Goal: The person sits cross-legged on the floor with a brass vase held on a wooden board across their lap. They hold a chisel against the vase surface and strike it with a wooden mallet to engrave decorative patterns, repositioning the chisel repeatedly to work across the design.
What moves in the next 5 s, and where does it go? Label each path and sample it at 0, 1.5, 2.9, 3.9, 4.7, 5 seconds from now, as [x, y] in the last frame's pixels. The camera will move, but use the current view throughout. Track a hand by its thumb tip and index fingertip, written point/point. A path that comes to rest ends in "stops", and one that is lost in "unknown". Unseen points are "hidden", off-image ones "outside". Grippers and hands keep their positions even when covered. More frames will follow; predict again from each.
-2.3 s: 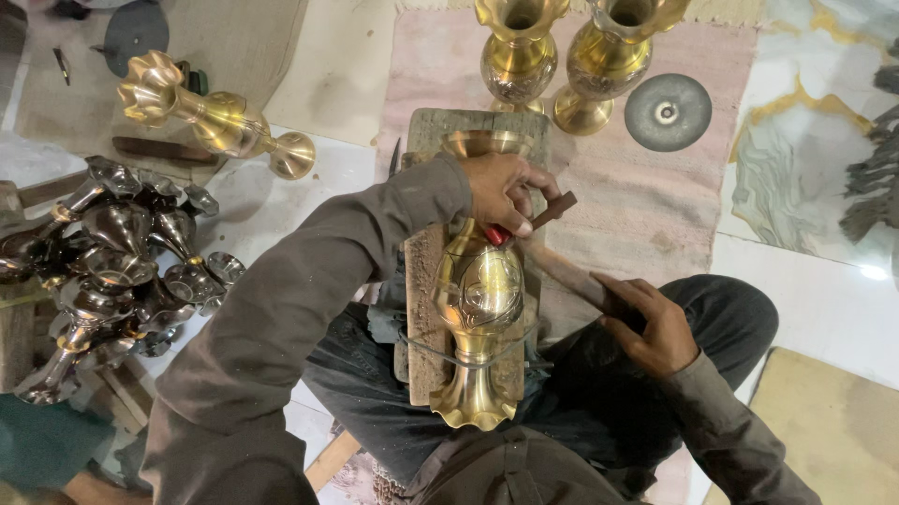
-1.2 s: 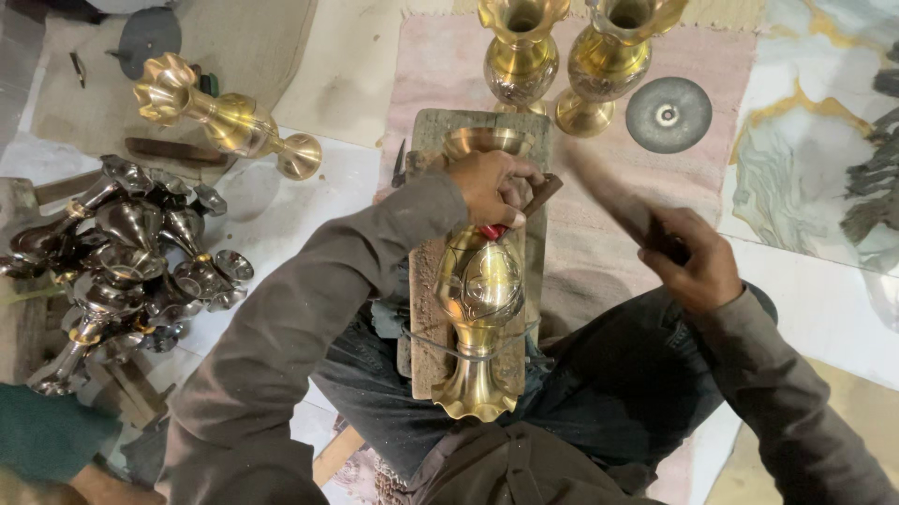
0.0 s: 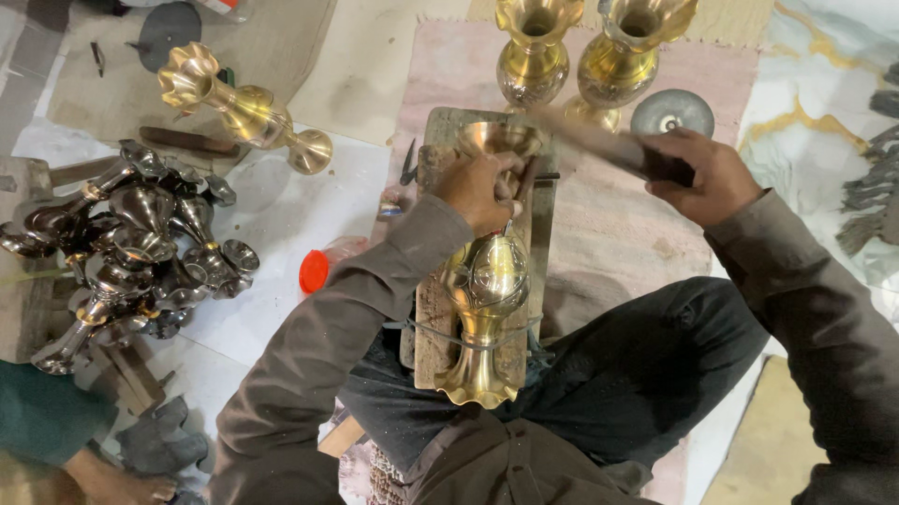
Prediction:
long wooden mallet stick: [618, 147] [594, 224] [670, 188] [634, 291] [577, 290] [574, 291]
small brown engraving chisel: [523, 189] [515, 187] [552, 201] [565, 239] [561, 207] [556, 207]
left hand: [515, 210]/[517, 166] [513, 211]/[512, 155] [537, 220]/[559, 178] [540, 248]/[575, 245] [543, 223]/[575, 193] [535, 222]/[565, 195]
right hand: [648, 188]/[640, 130] [645, 260]/[608, 216] [667, 244]/[680, 192] [634, 336]/[663, 294] [583, 345]/[598, 299] [596, 336]/[601, 289]

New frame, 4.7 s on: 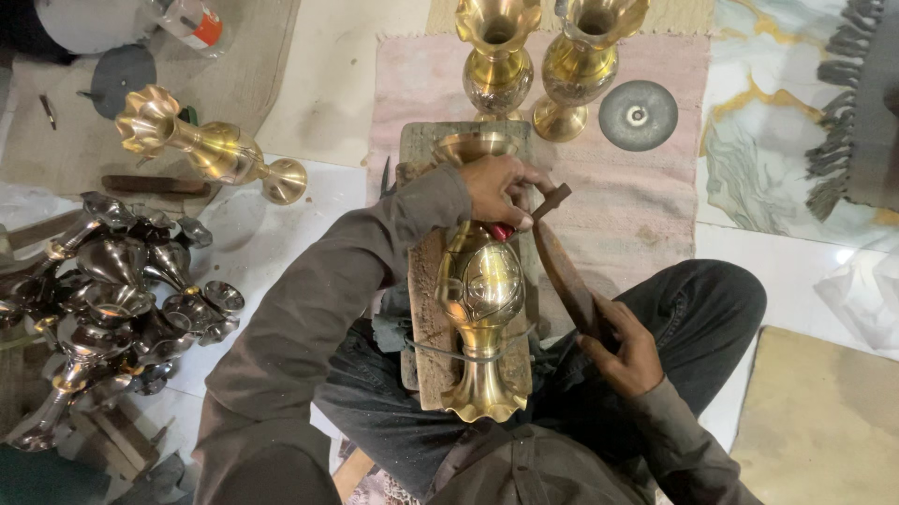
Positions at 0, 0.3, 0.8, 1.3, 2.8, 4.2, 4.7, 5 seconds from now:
long wooden mallet stick: [570, 288] [567, 289] [627, 219] [601, 227] [613, 189] [647, 189] [627, 192] [620, 219]
small brown engraving chisel: [544, 208] [539, 209] [539, 206] [535, 208] [522, 195] [526, 197] [527, 197] [538, 208]
left hand: [529, 226]/[556, 192] [521, 226]/[546, 195] [520, 225]/[542, 195] [522, 226]/[539, 192] [506, 213]/[521, 183] [514, 220]/[530, 173] [517, 220]/[531, 176] [519, 225]/[547, 186]
right hand: [583, 342]/[591, 294] [595, 331]/[594, 284] [620, 288]/[631, 234] [615, 284]/[621, 228] [628, 244]/[623, 193] [642, 248]/[659, 194] [635, 253]/[642, 200] [638, 268]/[650, 213]

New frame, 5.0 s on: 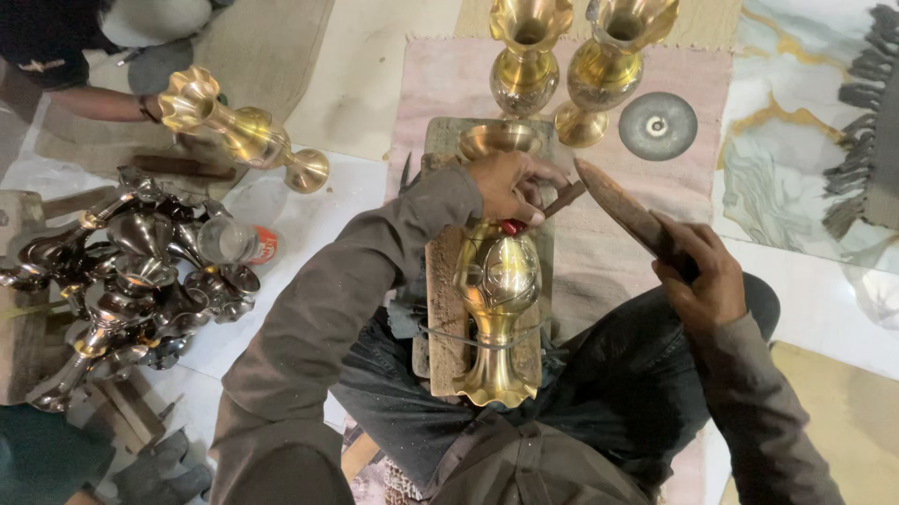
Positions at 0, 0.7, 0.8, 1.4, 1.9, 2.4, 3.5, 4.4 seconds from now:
long wooden mallet stick: [636, 222] [666, 242] [637, 242] [672, 226] [632, 211] [602, 258] [627, 155] [600, 120]
small brown engraving chisel: [556, 205] [561, 213] [561, 211] [560, 213] [547, 199] [539, 189] [531, 185] [500, 185]
left hand: [537, 221]/[567, 185] [541, 225]/[572, 200] [540, 226]/[569, 199] [540, 229]/[571, 203] [529, 221]/[550, 189] [529, 213]/[547, 163] [525, 208]/[529, 157] [508, 206]/[490, 167]
right hand: [652, 270]/[666, 216] [651, 287]/[678, 235] [651, 288]/[669, 236] [654, 288]/[675, 244] [667, 263]/[673, 205] [643, 297]/[631, 245] [649, 206]/[637, 151] [658, 144]/[609, 100]

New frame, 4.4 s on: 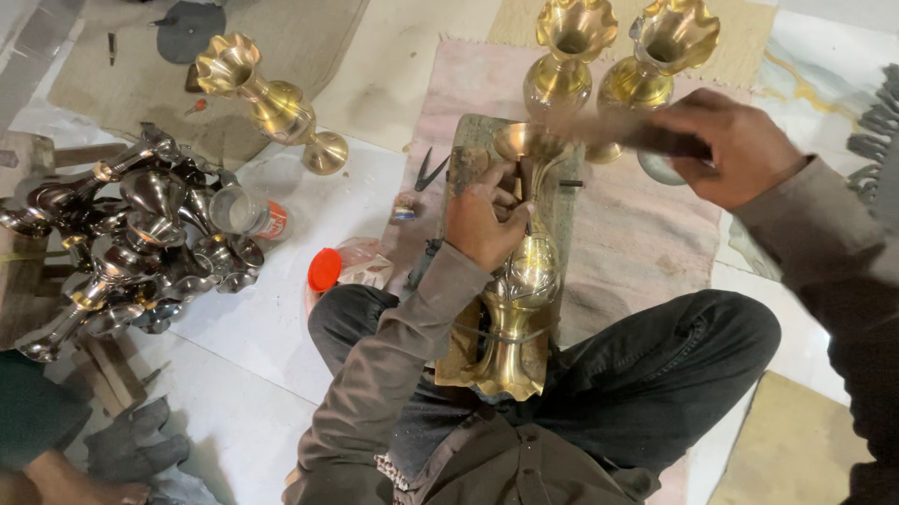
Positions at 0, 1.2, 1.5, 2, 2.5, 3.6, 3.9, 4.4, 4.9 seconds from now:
long wooden mallet stick: [632, 133] [653, 148] [643, 155] [601, 131] [594, 134] [575, 116] [609, 130] [637, 159] [665, 193]
small brown engraving chisel: [525, 185] [546, 191] [544, 190] [516, 192] [511, 194] [506, 206] [510, 197] [538, 189] [554, 198]
left hand: [531, 207]/[518, 166] [538, 210]/[549, 158] [538, 214]/[545, 162] [523, 213]/[510, 169] [519, 212]/[499, 171] [514, 219]/[488, 179] [517, 212]/[493, 174] [534, 211]/[531, 158] [544, 219]/[561, 170]
right hand: [685, 163]/[644, 115] [677, 201]/[671, 139] [666, 196]/[647, 141] [656, 160]/[630, 103] [652, 144]/[592, 104] [654, 134]/[592, 95] [674, 134]/[603, 94] [700, 184]/[667, 137] [685, 233]/[692, 179]

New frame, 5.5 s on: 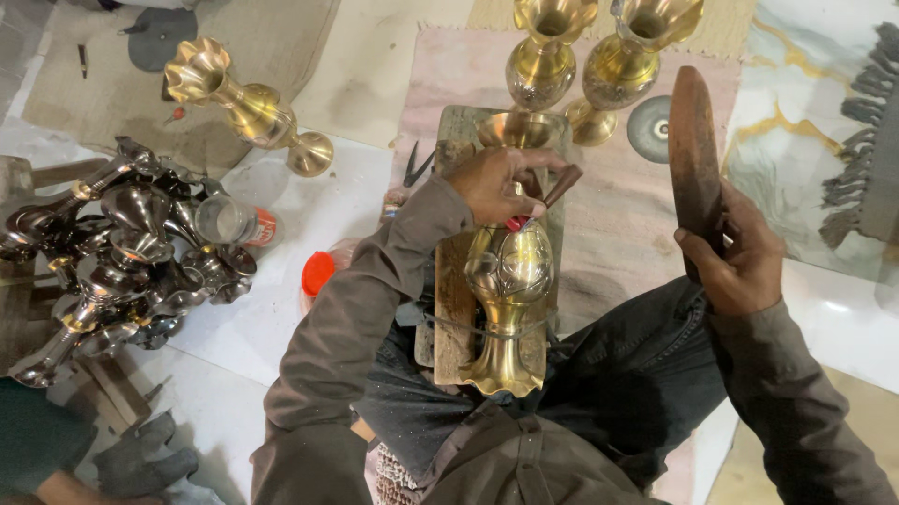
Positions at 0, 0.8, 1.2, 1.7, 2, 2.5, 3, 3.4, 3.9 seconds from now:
long wooden mallet stick: [695, 171] [649, 223] [604, 249] [654, 185] [644, 180] [634, 193] [621, 222] [633, 169] [612, 87]
small brown engraving chisel: [553, 195] [556, 183] [548, 182] [551, 183] [550, 184] [544, 176] [530, 183] [535, 178] [516, 179]
left hand: [541, 215]/[566, 165] [541, 203]/[567, 152] [534, 201]/[545, 151] [538, 205]/[554, 158] [538, 206]/[551, 161] [537, 200]/[552, 150] [522, 202]/[532, 148] [526, 203]/[533, 149] [517, 201]/[508, 152]
right hand: [684, 236]/[713, 179] [657, 278]/[672, 228] [627, 286]/[622, 236] [668, 230]/[670, 173] [655, 219]/[664, 167] [657, 240]/[656, 186] [658, 263]/[632, 215] [681, 208]/[666, 147] [652, 142]/[647, 76]

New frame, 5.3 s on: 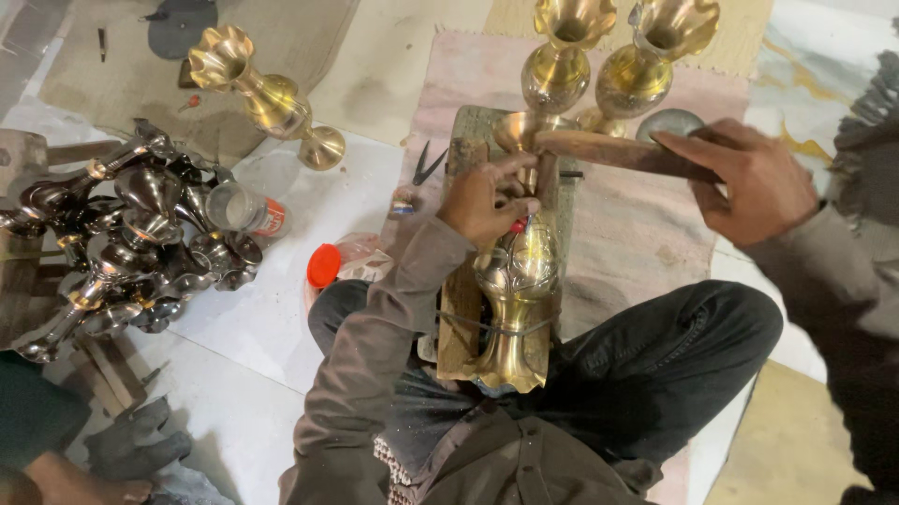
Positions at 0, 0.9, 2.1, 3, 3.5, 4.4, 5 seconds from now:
long wooden mallet stick: [635, 156] [642, 171] [645, 154] [647, 154] [597, 102] [587, 113] [536, 118]
small brown engraving chisel: [542, 184] [548, 191] [536, 188] [530, 185] [520, 185] [504, 193] [494, 212]
left hand: [535, 205]/[537, 156] [538, 211]/[545, 161] [532, 212]/[528, 164] [527, 207]/[524, 154] [521, 208]/[509, 163] [506, 213]/[487, 173] [504, 224]/[479, 192]
right hand: [694, 188]/[666, 137] [680, 211]/[669, 151] [680, 191]/[652, 136] [692, 202]/[670, 141] [650, 148]/[610, 96] [645, 114]/[563, 96] [627, 123]/[536, 107]

